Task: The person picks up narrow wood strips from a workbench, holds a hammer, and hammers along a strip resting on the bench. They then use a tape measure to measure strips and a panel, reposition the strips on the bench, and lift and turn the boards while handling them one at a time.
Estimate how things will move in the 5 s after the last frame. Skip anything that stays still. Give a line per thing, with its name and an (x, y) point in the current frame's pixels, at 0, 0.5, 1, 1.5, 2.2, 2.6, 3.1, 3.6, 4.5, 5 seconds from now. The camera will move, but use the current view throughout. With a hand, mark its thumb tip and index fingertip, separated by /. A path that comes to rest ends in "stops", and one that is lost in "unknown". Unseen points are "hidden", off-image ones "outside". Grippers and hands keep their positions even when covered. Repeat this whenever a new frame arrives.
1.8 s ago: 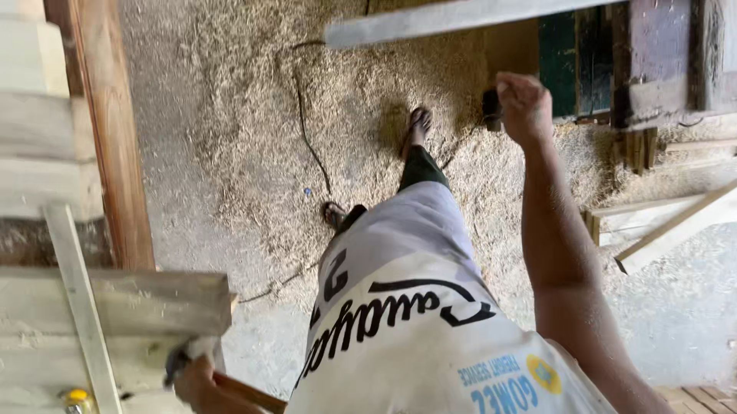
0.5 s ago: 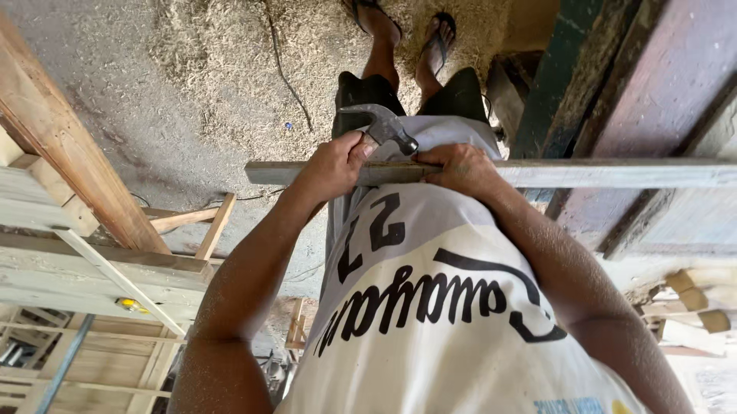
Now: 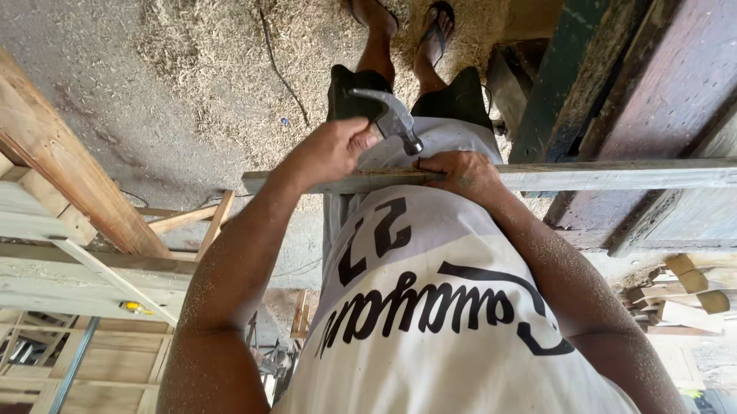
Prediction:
claw hammer with wooden handle: (363, 132) (369, 86) (360, 122) (244, 240) (190, 293) (159, 277) (181, 287) stops
long narrow grey wood strip: (541, 177) (534, 178) (543, 175) (552, 148) (475, 53) (462, 88) (584, 147) stops
pale wooden board: hidden hidden hidden hidden hidden hidden hidden (575, 199) (575, 199) (592, 213)
left hand: (367, 140)/(366, 142) (378, 114)/(378, 113) (371, 121)/(374, 120) (251, 215)/(253, 201) (209, 274)/(196, 276) (160, 260)/(146, 262) (278, 184)/(276, 165) (422, 213)/(421, 195) (575, 233)/(574, 216) (580, 243)/(584, 224)
right hand: (426, 188)/(418, 165) (426, 183)/(419, 166) (427, 179)/(422, 160) (436, 107)/(449, 110) (477, 62)/(494, 44) (447, 117)/(465, 81) (412, 219)/(424, 209) (477, 246)/(483, 240) (498, 259)/(500, 261) (516, 260)/(514, 258)

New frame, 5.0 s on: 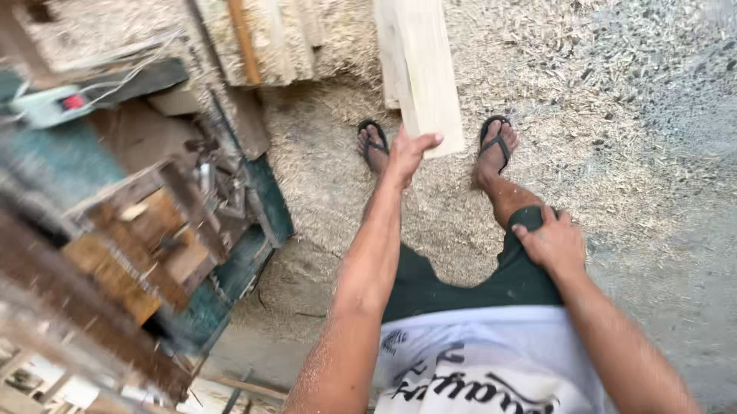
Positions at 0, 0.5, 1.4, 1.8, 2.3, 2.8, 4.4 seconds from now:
long narrow grey wood strip: (104, 396) (104, 396) (104, 396) (104, 396) (111, 399) (82, 384) (72, 370)
pale wooden board: (426, 63) (406, 350) (179, 322) (152, 322) (186, 328) (167, 307) (142, 308)
left hand: (444, 128)/(422, 104) outside outside/(249, 409) (203, 412)/(217, 393) (219, 412)/(229, 394) outside/(201, 401) (161, 409)/(178, 394)
right hand: (511, 227)/(545, 202) (434, 246)/(405, 237) (117, 328)/(146, 302) (97, 317)/(82, 303) (109, 332)/(79, 306) (60, 352)/(52, 315) (46, 333)/(32, 304)

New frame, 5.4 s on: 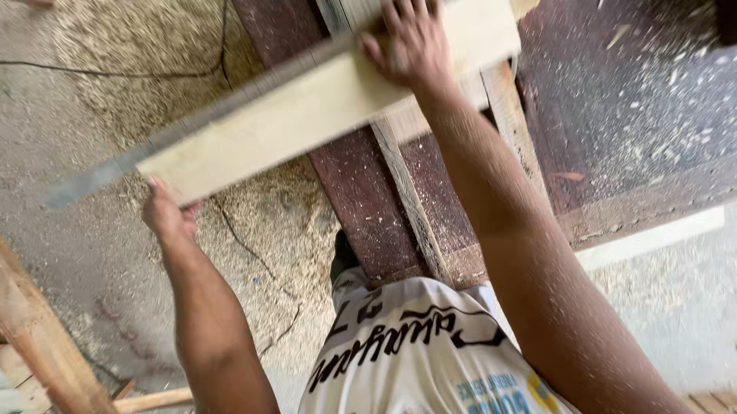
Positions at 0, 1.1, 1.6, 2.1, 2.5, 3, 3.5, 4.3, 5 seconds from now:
long narrow grey wood strip: (236, 101) (345, 270) (345, 270) (345, 270) (345, 270) (358, 265) (369, 246) (349, 208) (345, 254)
pale wooden board: (328, 106) outside (400, 253) (368, 233) (388, 238) (428, 218) (429, 192) (398, 160) (402, 213)
left hand: (146, 179)/(161, 179) (336, 366)/(294, 301) (348, 221)/(321, 192) (357, 191)/(331, 207) (345, 195)/(329, 206) (312, 201)/(297, 204) (300, 192)/(282, 192) (291, 143)/(275, 153) (322, 211)/(293, 188)
right hand: (357, 35)/(379, 4) (420, 320)/(457, 254) (639, 92)/(620, 111) (587, 126)/(585, 134) (589, 115)/(586, 107) (456, 196)/(470, 169) (429, 194)/(443, 164) (418, 141)/(432, 105) (462, 179)/(473, 157)

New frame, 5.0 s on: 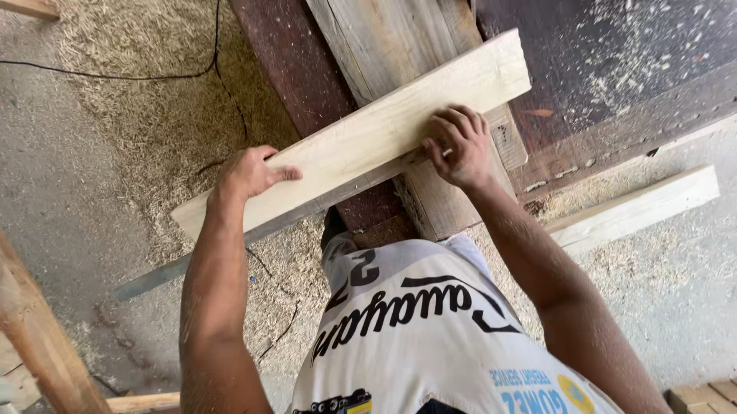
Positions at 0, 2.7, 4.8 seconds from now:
long narrow grey wood strip: (317, 206) (332, 169) (332, 169)
pale wooden board: (357, 138) (430, 181) (430, 181)
yellow tape measure: hidden outside (248, 255)
left hand: (299, 177)/(274, 161) (256, 390)/(245, 343) (291, 236)/(278, 232)
right hand: (432, 139)/(441, 116) (265, 363)/(271, 354) unknown

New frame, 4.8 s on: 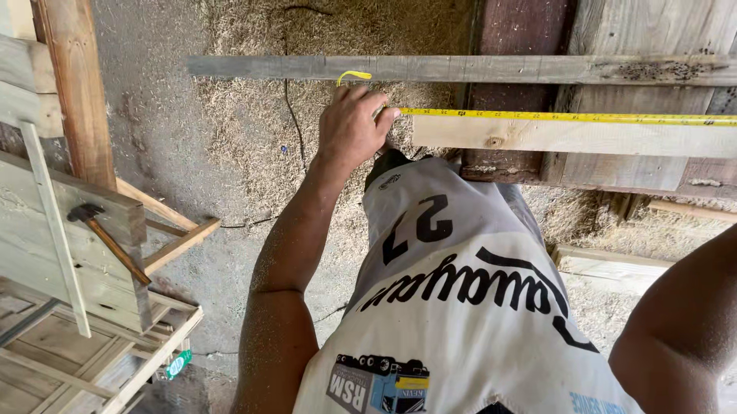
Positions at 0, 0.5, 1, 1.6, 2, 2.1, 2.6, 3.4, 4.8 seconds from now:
claw hammer with wooden handle: (111, 243) (111, 243) (111, 243) (111, 243) (111, 243) (111, 243) (111, 243) (111, 243) (123, 233)
long narrow grey wood strip: (484, 69) (484, 69) (484, 69) (484, 69) (484, 69) (484, 69) (484, 69) (473, 118) (518, 68)
yellow tape measure: (363, 101) (365, 106) (362, 103) (362, 105) (361, 122) (351, 130) (298, 148) (159, 86) (62, 236)
left hand: (396, 113)/(383, 102) (399, 116)/(387, 105) (398, 116)/(389, 107) (397, 116)/(387, 110) (390, 129)/(382, 126) (388, 140)/(376, 137) (322, 145)/(318, 155) (180, 92)/(182, 98) (122, 223)/(113, 231)

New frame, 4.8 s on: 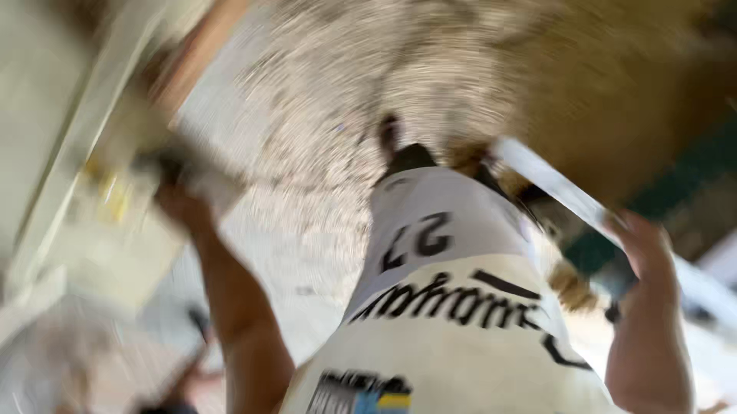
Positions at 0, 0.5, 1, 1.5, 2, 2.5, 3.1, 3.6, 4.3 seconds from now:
claw hammer with wooden handle: (173, 182) (511, 76) (554, 152) (590, 133) (564, 159) (542, 161) (541, 155) (593, 147) (542, 150)
long narrow grey wood strip: (651, 251) (617, 276) (608, 289) (599, 292) (604, 292) (604, 293) (600, 290) (596, 292) (603, 288)
left hand: (176, 169)/(153, 171) (512, 89)/(504, 84) (562, 171)/(551, 171) (588, 158)/(581, 154) (590, 174)/(580, 178) (568, 178)/(557, 168) (569, 180)/(562, 172) (615, 176)/(599, 175) (566, 176)/(558, 171)
right hand: (601, 217)/(614, 210) (565, 235)/(577, 233) (553, 244)/(565, 245) (552, 247)/(555, 244) (552, 245)/(553, 243) (551, 245)/(553, 241) (548, 245)/(550, 242) (544, 245)/(545, 242) (553, 242)/(552, 239)

